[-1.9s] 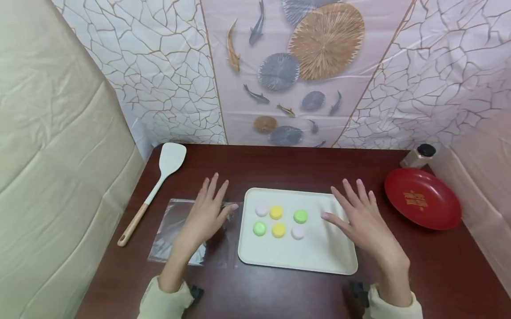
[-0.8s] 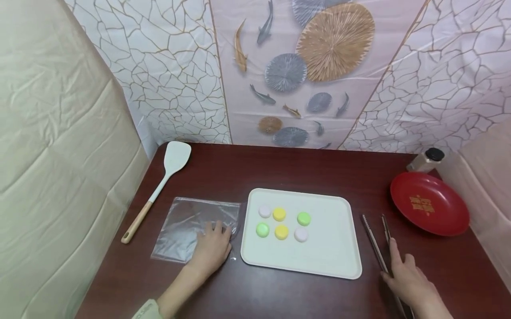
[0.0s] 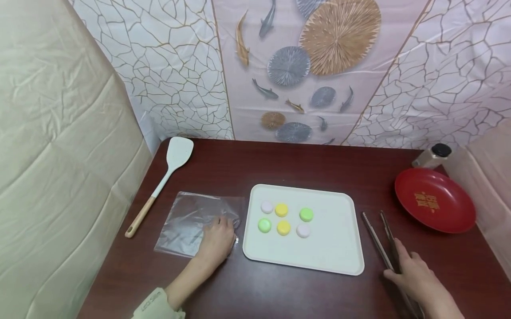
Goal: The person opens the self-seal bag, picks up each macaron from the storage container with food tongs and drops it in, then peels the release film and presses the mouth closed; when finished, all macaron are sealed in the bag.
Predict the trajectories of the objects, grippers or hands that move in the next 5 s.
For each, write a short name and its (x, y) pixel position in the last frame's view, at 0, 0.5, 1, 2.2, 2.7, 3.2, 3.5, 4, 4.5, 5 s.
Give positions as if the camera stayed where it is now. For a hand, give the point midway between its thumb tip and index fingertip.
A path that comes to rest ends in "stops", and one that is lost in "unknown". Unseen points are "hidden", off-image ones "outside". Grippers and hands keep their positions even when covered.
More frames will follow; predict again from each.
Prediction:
metal food tongs: (390, 256) (391, 256) (392, 256) (394, 248) (362, 239) (346, 237) (344, 236) (322, 230) (276, 237) (260, 236)
green macaron: (306, 214) (306, 214) (306, 214) (306, 214) (306, 214) (306, 214) (306, 213) (280, 208) (237, 229) (224, 230)
left hand: (234, 228) (233, 224) (235, 226) (238, 217) (233, 214) stops
right hand: (392, 255) (393, 254) (396, 259) (397, 248) (367, 246) (352, 243) (348, 241) (326, 234) (282, 239) (265, 237)

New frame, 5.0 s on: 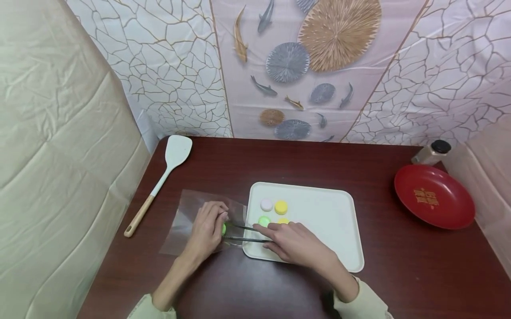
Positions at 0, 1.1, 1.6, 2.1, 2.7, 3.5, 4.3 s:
metal food tongs: (259, 235) (242, 229) (243, 228) (241, 227) (220, 221) (238, 219) (339, 237)
green macaron: (224, 229) hidden hidden hidden (180, 221) (171, 227) (171, 227)
left hand: (232, 215) (228, 214) (229, 224) (228, 221) (219, 213) (209, 209) (213, 214)
right hand: (265, 235) (250, 232) (253, 231) (247, 229) (229, 225) (247, 222) (346, 244)

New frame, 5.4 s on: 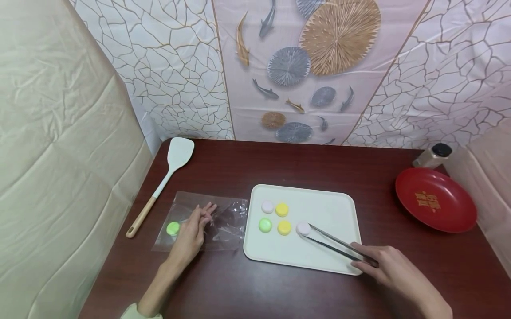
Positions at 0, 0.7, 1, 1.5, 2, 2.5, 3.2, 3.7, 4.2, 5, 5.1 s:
metal food tongs: (343, 248) (301, 236) (282, 235) (268, 234) (252, 232) (243, 229) (235, 224) (225, 222) (217, 221) (222, 221) (229, 222)
pale pink macaron: (303, 229) (260, 222) (242, 224) (229, 225) (214, 225) (206, 219) (196, 210) (188, 211) (181, 211) stops
right hand: (354, 254) (310, 242) (292, 238) (278, 239) (264, 236) (250, 230) (243, 226) (233, 224) (226, 223) (230, 223) (235, 224)

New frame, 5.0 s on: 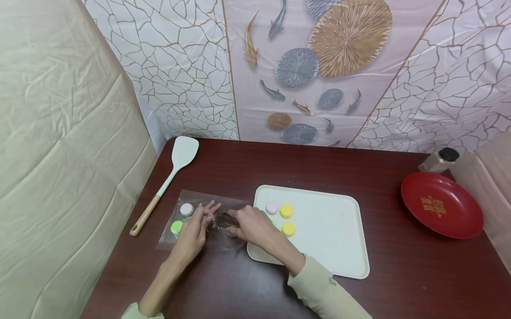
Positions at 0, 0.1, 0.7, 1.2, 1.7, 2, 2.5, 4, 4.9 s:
metal food tongs: (226, 222) (233, 222) (290, 233) (324, 242) (326, 244) (326, 244) (307, 236) (254, 234) (237, 231)
yellow macaron: (288, 229) (288, 229) (288, 229) (288, 229) (288, 229) (289, 228) (268, 222) (214, 227) hidden
right hand: (234, 223) (239, 224) (296, 236) (331, 247) (334, 250) (335, 249) (313, 240) (260, 236) (241, 230)

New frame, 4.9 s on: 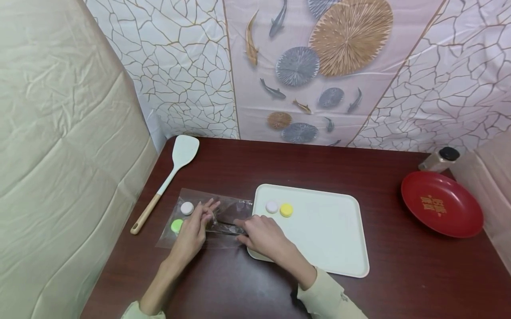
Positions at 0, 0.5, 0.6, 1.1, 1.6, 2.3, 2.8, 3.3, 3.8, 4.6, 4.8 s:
metal food tongs: (237, 229) (237, 232) (239, 232) (256, 230) (303, 232) (326, 231) (324, 230) (301, 229) (268, 228) (242, 219) (241, 218)
yellow macaron: (287, 210) (287, 210) (287, 210) (287, 210) (287, 210) (287, 210) (286, 211) (260, 214) (229, 219) (206, 204) (206, 204)
right hand: (241, 229) (242, 232) (243, 232) (264, 233) (310, 233) (331, 235) (331, 233) (307, 232) (275, 230) (250, 219) (247, 219)

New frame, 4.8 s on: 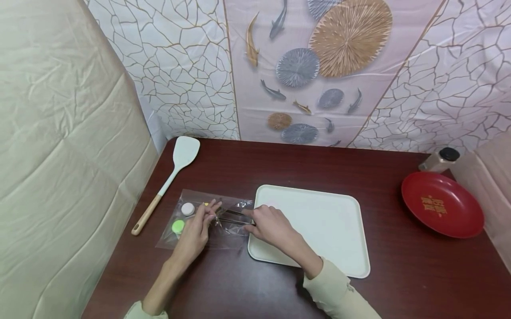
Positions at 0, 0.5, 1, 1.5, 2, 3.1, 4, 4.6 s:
metal food tongs: (242, 219) (241, 219) (253, 222) (275, 227) (306, 235) (308, 239) (269, 235) (250, 235)
green macaron: (270, 226) (270, 226) (270, 226) (270, 226) (270, 226) (269, 226) (231, 225) (212, 228)
right hand: (247, 220) (246, 219) (258, 226) (285, 231) (313, 240) (314, 242) (276, 237) (255, 235)

